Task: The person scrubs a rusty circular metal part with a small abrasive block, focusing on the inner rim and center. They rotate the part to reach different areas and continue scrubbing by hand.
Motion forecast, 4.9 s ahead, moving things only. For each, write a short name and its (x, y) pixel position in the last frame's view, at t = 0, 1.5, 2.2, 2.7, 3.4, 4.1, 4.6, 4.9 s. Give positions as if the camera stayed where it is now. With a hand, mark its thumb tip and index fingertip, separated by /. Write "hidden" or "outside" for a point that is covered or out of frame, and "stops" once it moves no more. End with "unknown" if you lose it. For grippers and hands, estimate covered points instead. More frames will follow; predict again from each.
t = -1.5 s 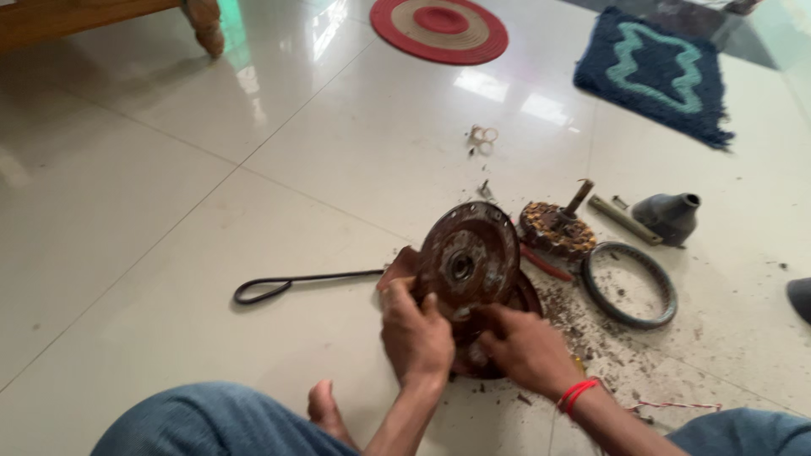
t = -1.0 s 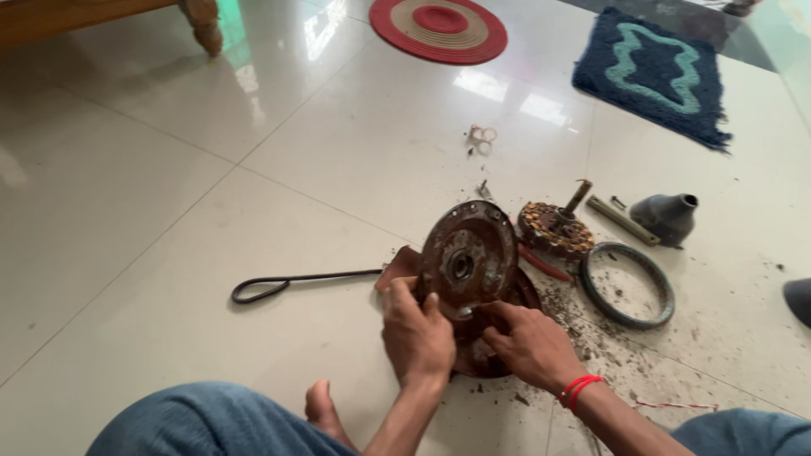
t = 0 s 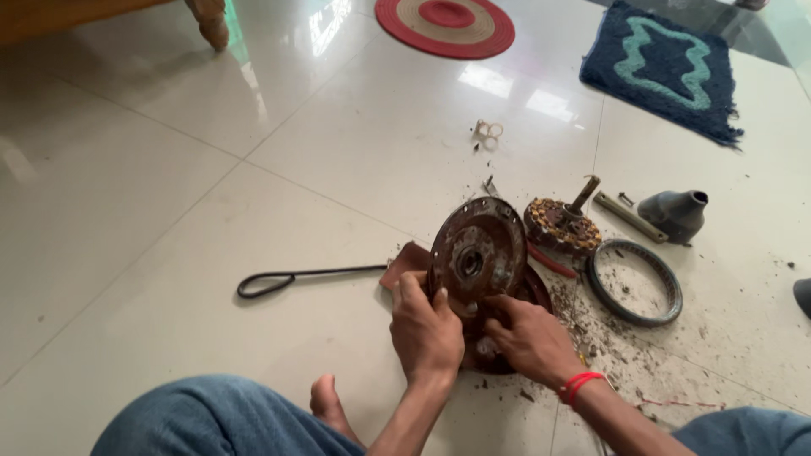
small dark abrasive piece: (485, 307) (474, 311) (486, 308) (487, 308) (461, 322) (464, 323) stops
left hand: (441, 288)/(422, 283) (438, 279)/(422, 272) (436, 274)/(424, 262) (442, 314)/(429, 309) (441, 318)/(431, 311) (446, 311)/(434, 308) (446, 314)/(434, 310) (445, 317)/(433, 318)
right hand: (485, 327)/(482, 306) (477, 323)/(474, 300) (486, 332)/(482, 307) (472, 326)/(474, 307) (468, 337)/(459, 315) (465, 336)/(460, 313) (470, 332)/(465, 314) (469, 331)/(466, 314)

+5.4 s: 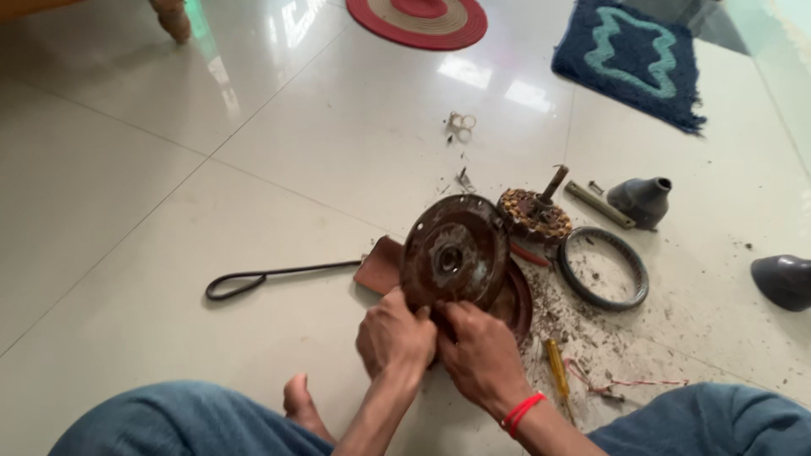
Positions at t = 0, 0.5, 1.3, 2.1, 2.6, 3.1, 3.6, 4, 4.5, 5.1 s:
small dark abrasive piece: (440, 313) (442, 315) (466, 308) (448, 315) (443, 314) (457, 315) (458, 314) (477, 306) (475, 307) (448, 311)
right hand: (445, 322)/(445, 304) (448, 325)/(449, 314) (461, 327)/(463, 323) (450, 326)/(451, 309) (449, 326)/(449, 312) (454, 333)/(445, 307) (458, 337)/(450, 307) (472, 319)/(476, 307) (475, 320)/(479, 304) (452, 330)/(450, 310)

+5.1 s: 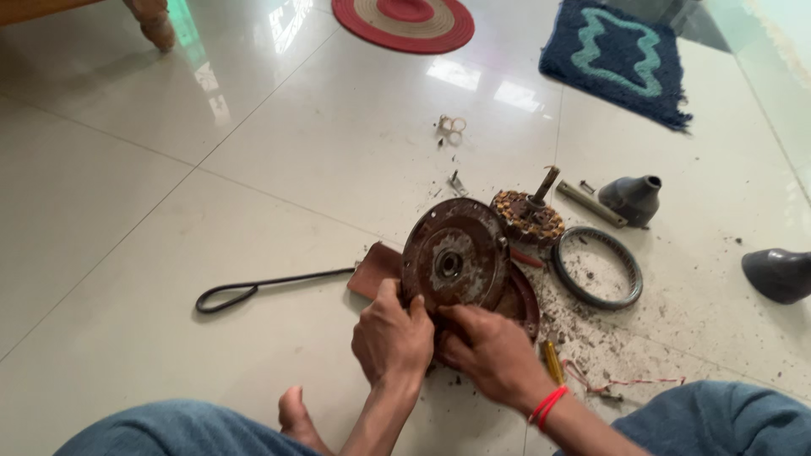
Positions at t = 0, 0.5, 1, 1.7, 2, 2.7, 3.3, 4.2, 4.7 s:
rusty round metal fan cover with rim holes: (454, 261) (447, 260) (447, 259) (460, 255) (460, 256) (448, 260) (449, 259) (446, 259) (429, 260)
small dark abrasive piece: (445, 315) (460, 307) (458, 306) (471, 300) (472, 299) (461, 306) (461, 305) (457, 304) (441, 306)
left hand: (419, 297)/(408, 297) (419, 305)/(403, 302) (418, 306)/(405, 306) (432, 301)/(418, 298) (433, 299)/(419, 298) (417, 304)/(403, 303) (418, 303)/(405, 303) (414, 302)/(398, 302) (398, 303)/(382, 303)
right hand: (450, 334)/(447, 314) (461, 321)/(460, 304) (463, 318)/(460, 303) (471, 310)/(471, 296) (472, 311)/(472, 295) (461, 328)/(461, 302) (461, 326)/(460, 300) (459, 325)/(456, 301) (445, 328)/(446, 305)

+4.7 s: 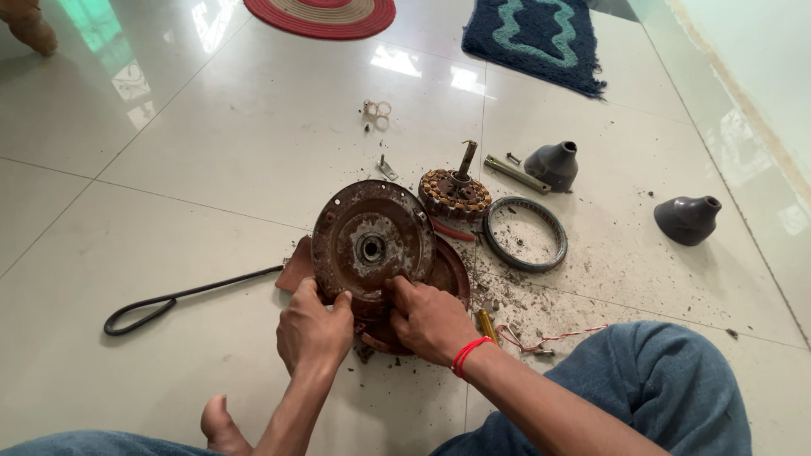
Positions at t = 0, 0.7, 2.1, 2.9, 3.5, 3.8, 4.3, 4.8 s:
rusty round metal fan cover with rim holes: (373, 248) (381, 246) (399, 242) (413, 227) stops
small dark abrasive piece: (390, 291) (399, 290) (402, 297) (426, 275) (408, 285) (409, 282) (430, 271) (438, 267)
left hand: (346, 296)/(331, 298) (357, 293)/(343, 296) (365, 284)/(358, 284) (374, 259)/(362, 256) (378, 266)/(366, 267) stops
right hand: (396, 313)/(395, 290) (407, 310)/(400, 281) (407, 313)/(406, 288) (421, 291)/(424, 276) (416, 296)/(408, 273) (422, 295)/(415, 273) (439, 287)/(425, 268) (438, 296)/(434, 270)

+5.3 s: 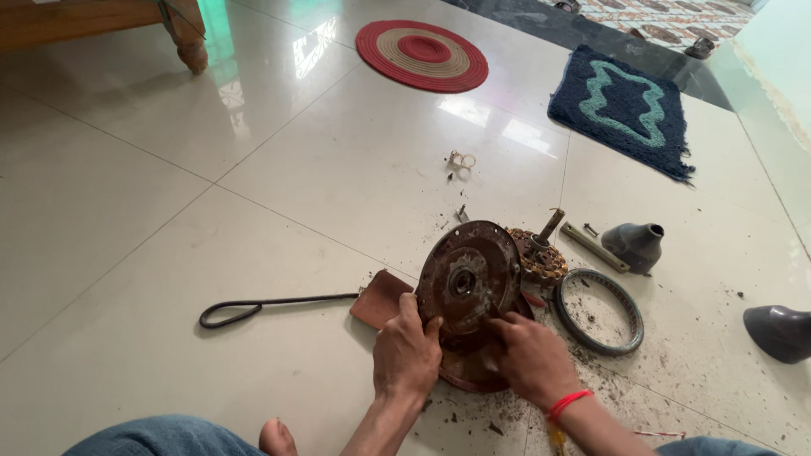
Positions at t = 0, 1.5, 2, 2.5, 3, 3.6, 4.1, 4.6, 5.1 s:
small dark abrasive piece: (490, 328) (485, 326) (477, 334) (479, 333) (479, 333) (483, 329) (470, 335) (465, 329) (454, 326)
right hand: (485, 361)/(486, 334) (489, 354)/(472, 326) (488, 355)/(466, 329) (479, 358)/(469, 325) (474, 360)/(465, 332) (495, 348)/(484, 333) (475, 361)/(461, 335) (467, 339)/(459, 328) (460, 335)/(455, 319)

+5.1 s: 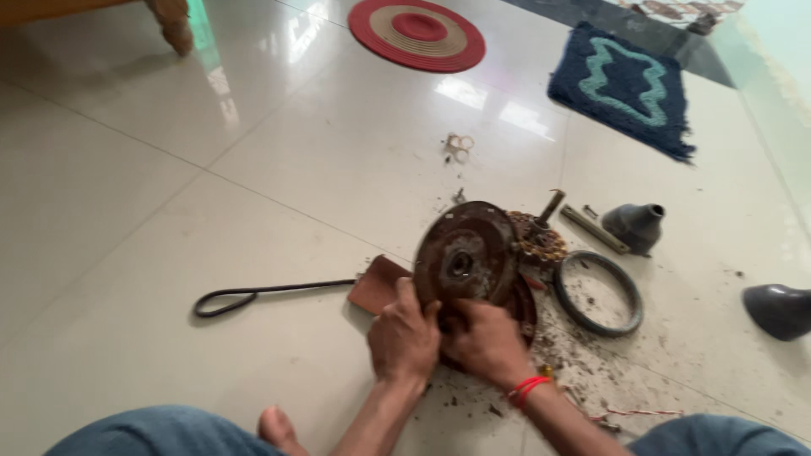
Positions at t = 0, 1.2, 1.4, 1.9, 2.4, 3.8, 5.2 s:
right hand: (458, 319)/(454, 303) (458, 324)/(446, 311) (461, 324)/(443, 305) (458, 325)/(442, 305) (461, 333)/(452, 316) (464, 323)/(455, 307) (475, 325)/(468, 306)

